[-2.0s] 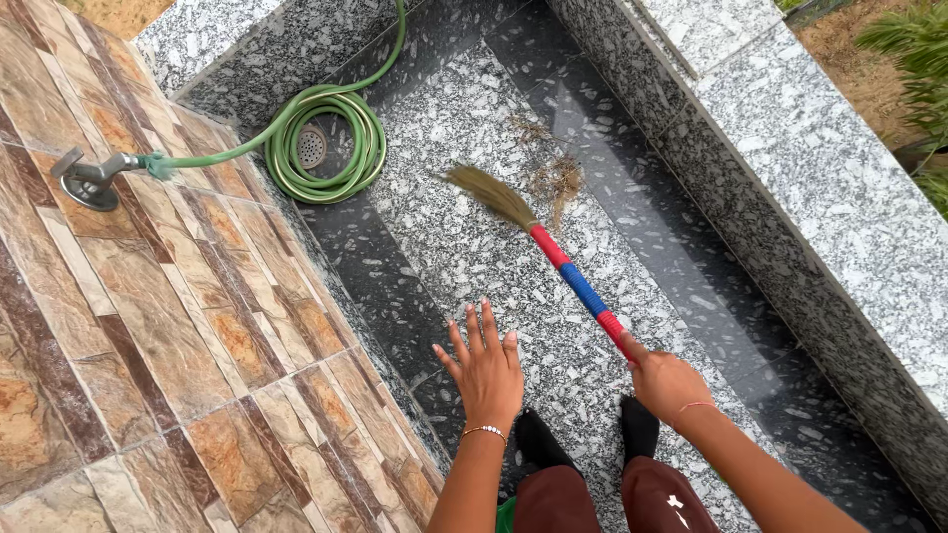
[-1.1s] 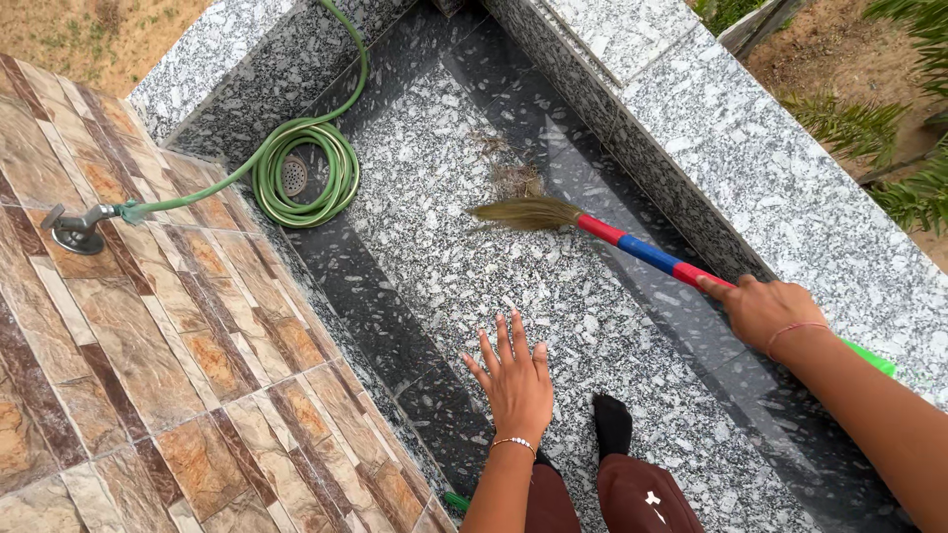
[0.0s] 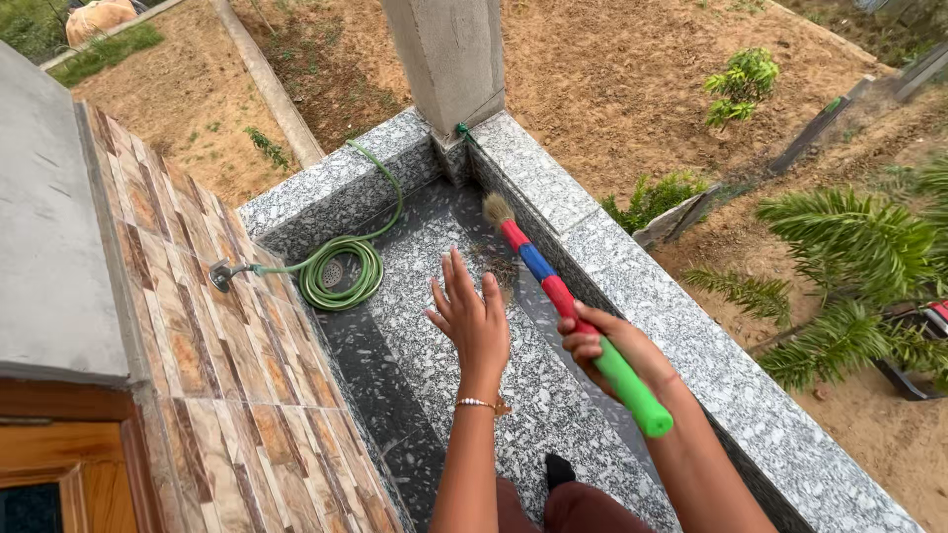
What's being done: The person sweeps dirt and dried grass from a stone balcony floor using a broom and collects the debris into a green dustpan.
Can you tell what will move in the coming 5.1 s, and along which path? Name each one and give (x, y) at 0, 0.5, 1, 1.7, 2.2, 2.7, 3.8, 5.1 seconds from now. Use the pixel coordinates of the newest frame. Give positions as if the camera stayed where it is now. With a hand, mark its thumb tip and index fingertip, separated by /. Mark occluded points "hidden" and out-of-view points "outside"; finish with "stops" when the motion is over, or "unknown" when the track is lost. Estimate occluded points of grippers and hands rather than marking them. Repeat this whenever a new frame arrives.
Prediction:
grass broom with red, blue and green handle: (515, 235) (594, 331) (578, 308) (424, 193) (401, 114) (398, 169) (457, 240) (443, 287)
left hand: (490, 275)/(456, 249) (519, 271)/(471, 241) (524, 251)/(461, 228) (376, 226)/(369, 227) (350, 196)/(349, 202) (349, 185)/(346, 193) (353, 249)/(329, 251) (386, 287)/(375, 268)
right hand: (576, 299)/(570, 317) (632, 281)/(628, 289) (627, 271)/(625, 280) (462, 279)/(461, 275) (479, 216)/(484, 228) (416, 197)/(423, 190) (455, 247)/(481, 243) (443, 292)/(459, 282)

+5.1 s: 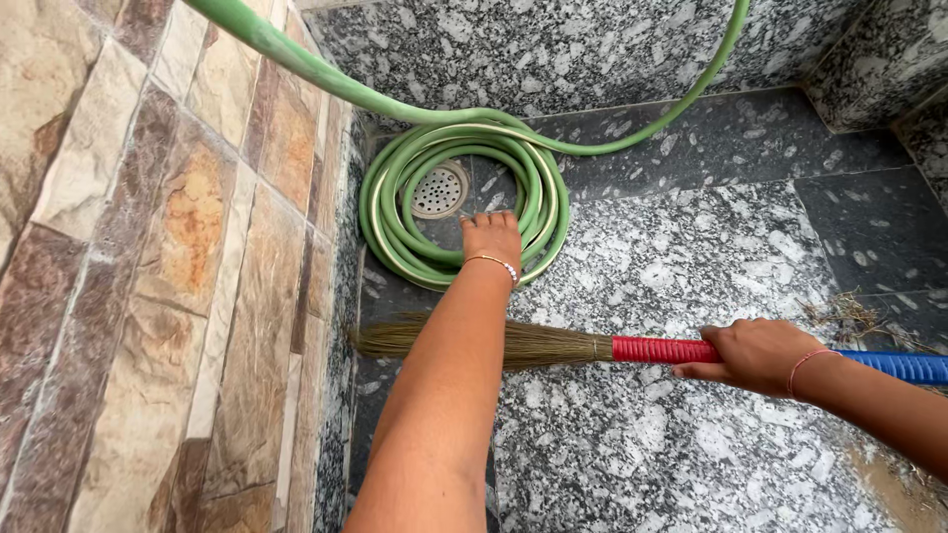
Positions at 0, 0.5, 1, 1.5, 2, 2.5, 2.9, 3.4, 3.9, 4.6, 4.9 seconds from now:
grass broom with red, blue and green handle: (674, 351) (672, 343) (670, 335) (624, 326) (656, 214) (560, 233) (771, 206) (848, 352) (901, 279) outside outside
coiled green garden hose: (464, 201) (464, 201) (469, 201) (469, 169) (443, 125) (445, 120) (449, 115) (465, 173) (504, 162) stops
left hand: (507, 269)/(502, 211) (494, 275)/(494, 231) (488, 279)/(493, 240) (482, 208)/(488, 179) (429, 127)/(429, 83) (432, 125)/(435, 81) (432, 126)/(429, 79) (481, 218)/(486, 171) (551, 215)/(550, 169) (629, 205)/(608, 171) (631, 189)/(610, 160)
right hand: (682, 375)/(721, 360) (678, 363)/(717, 356) (679, 353)/(718, 341) (629, 343)/(663, 338) (649, 231)/(673, 242) (565, 243)/(584, 251) (769, 212)/(790, 232) (875, 381)/(896, 379) (912, 298)/(923, 316) outside outside

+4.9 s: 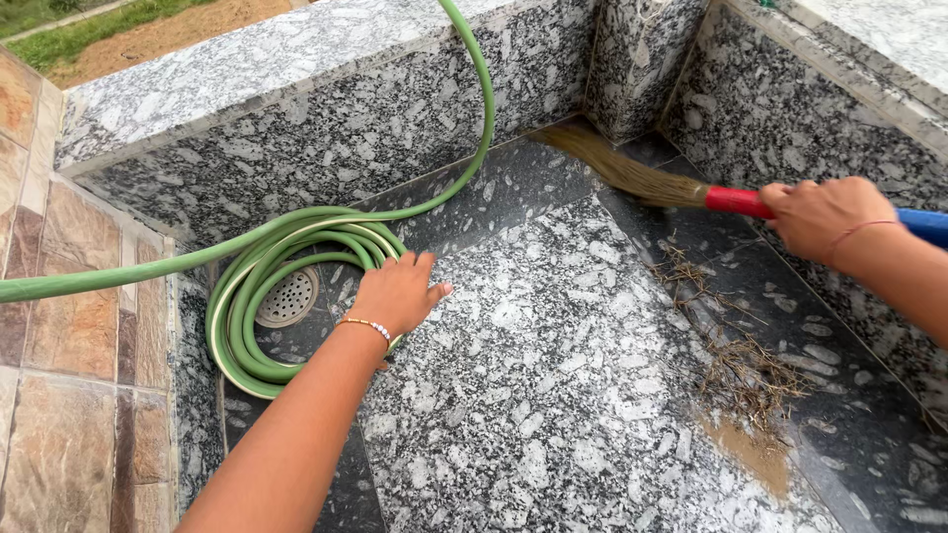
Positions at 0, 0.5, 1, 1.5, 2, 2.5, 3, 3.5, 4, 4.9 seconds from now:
grass broom with red, blue and green handle: (747, 203) (815, 146) (815, 215) (799, 208) (690, 310) (848, 177) (913, 283) (815, 176) (874, 194) (861, 196)
left hand: (446, 289)/(424, 266) (515, 272)/(494, 240) (494, 263)/(473, 241) (495, 255)/(483, 232) (503, 254)/(486, 235) (524, 254)/(503, 239) (530, 260)/(519, 233) (535, 260)/(523, 236) (531, 261)/(520, 240) (543, 278)/(532, 258)
right hand: (772, 219)/(792, 207) (830, 169)/(854, 156) (849, 218)/(844, 199) (812, 201)/(805, 164) (718, 330)/(707, 297) (861, 194)/(870, 175) (937, 296)/(936, 270) (850, 200)/(827, 176) outside/(890, 178) (937, 183)/(887, 168)

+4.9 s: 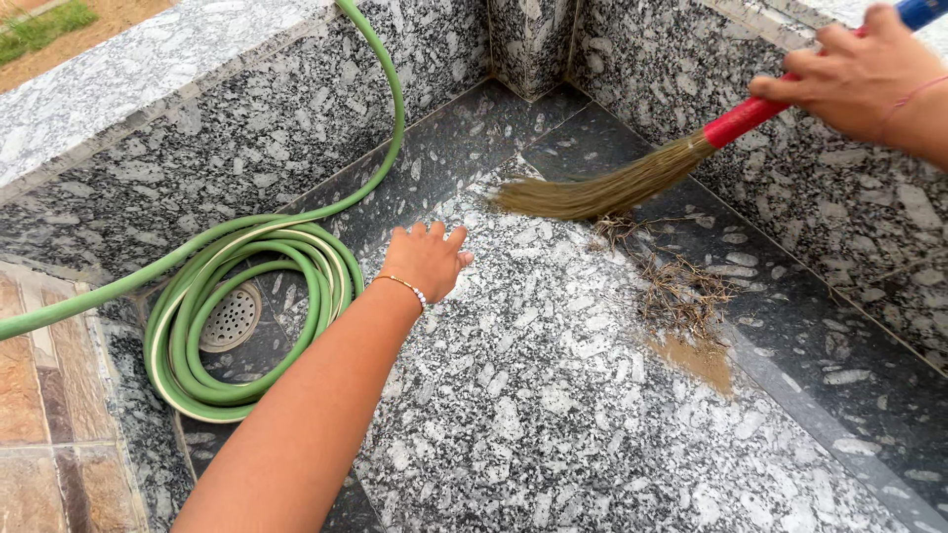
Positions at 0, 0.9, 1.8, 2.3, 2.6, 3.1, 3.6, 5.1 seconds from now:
grass broom with red, blue and green handle: (748, 116) (748, 103) (632, 111) (760, 76) (721, 79) (638, 88) (768, 32) hidden
left hand: (467, 256)/(455, 238) (460, 257)/(448, 239) (419, 265)/(410, 245) (468, 229)/(458, 209) (532, 170)/(513, 148) (624, 51)/outside (730, 42)/outside unknown
right hand: (810, 89)/(765, 84) (803, 79)/(764, 71) (670, 85)/(651, 83) (837, 53)/(774, 39) (733, 112)/(744, 75) (624, 102)/(652, 140) (752, 39)/(774, 93) unknown

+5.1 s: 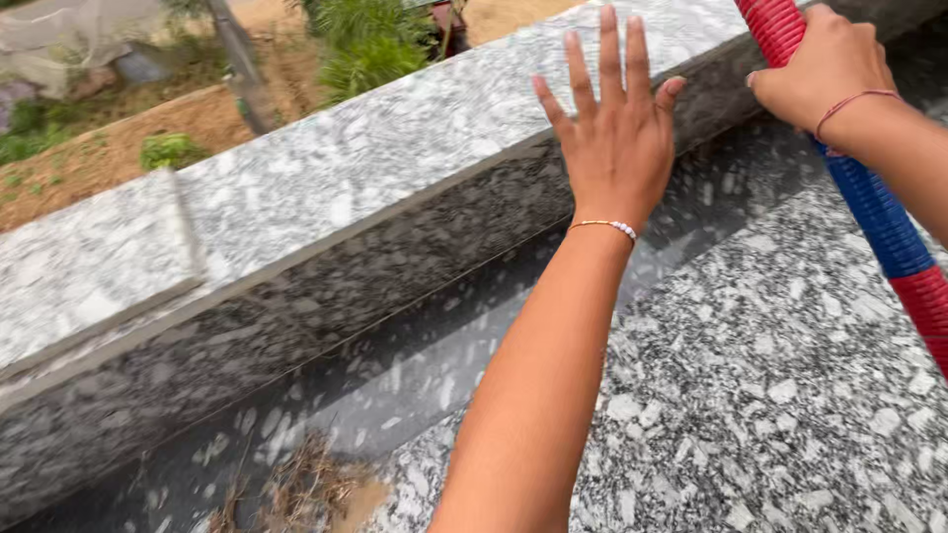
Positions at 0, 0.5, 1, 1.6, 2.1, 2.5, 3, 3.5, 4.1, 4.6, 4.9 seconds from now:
grass broom with red, blue and green handle: (779, 30) outside outside outside outside (932, 268) (947, 171) (939, 63) (532, 25) (206, 210) outside
green plastic dustpan: hidden outside outside outside outside (919, 223) (895, 125) (837, 9) outside outside outside
left hand: (674, 93)/(634, 33) outside outside outside (944, 375)/outside (816, 308)/(837, 224) (762, 184)/(755, 107) (772, 62)/outside (375, 26)/outside outside outside
right hand: (760, 87)/(803, 58) outside outside outside outside (878, 293)/(887, 302) (885, 191)/(891, 211) (877, 23)/(880, 63) outside/(489, 9) (9, 177)/(109, 198) outside

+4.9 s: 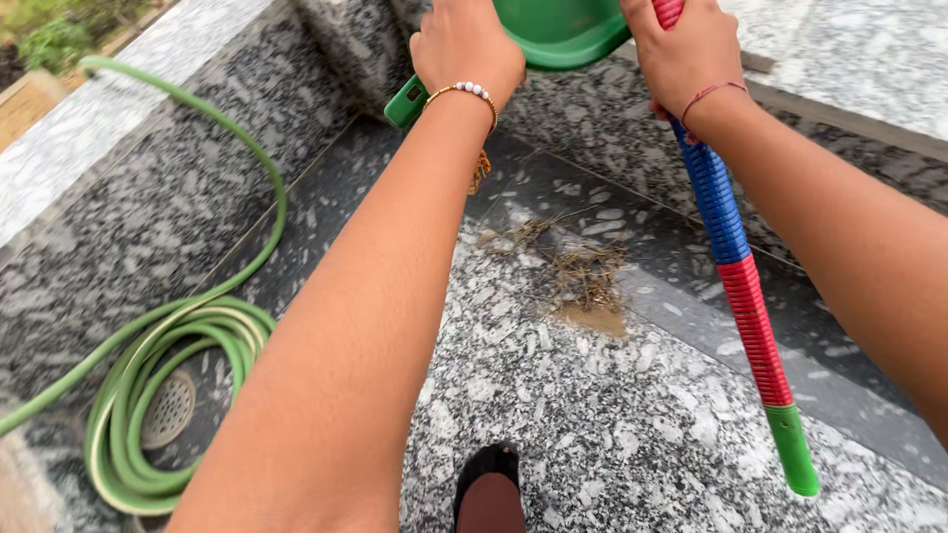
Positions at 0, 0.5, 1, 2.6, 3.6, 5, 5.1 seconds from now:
grass broom with red, blue and green handle: (667, 15) (529, 125) (705, 223) hidden (715, 366) (701, 333) (697, 338)
green plastic dustpan: (555, 27) (395, 169) (415, 320) (471, 312) (460, 291) (434, 280) (432, 284)
clump of dried grass and twigs: (585, 274) (585, 274) (585, 274) hidden (508, 285) (493, 270) (490, 275)
left hand: (500, 59)/(477, 20) (359, 261)/(304, 156) (375, 374)/(357, 284) (469, 369)/(433, 295) (475, 353)/(424, 283) (453, 340)/(427, 305) (450, 344)/(424, 304)
right hand: outside/(656, 50) (512, 134)/(557, 155) (702, 232)/(736, 243) unknown

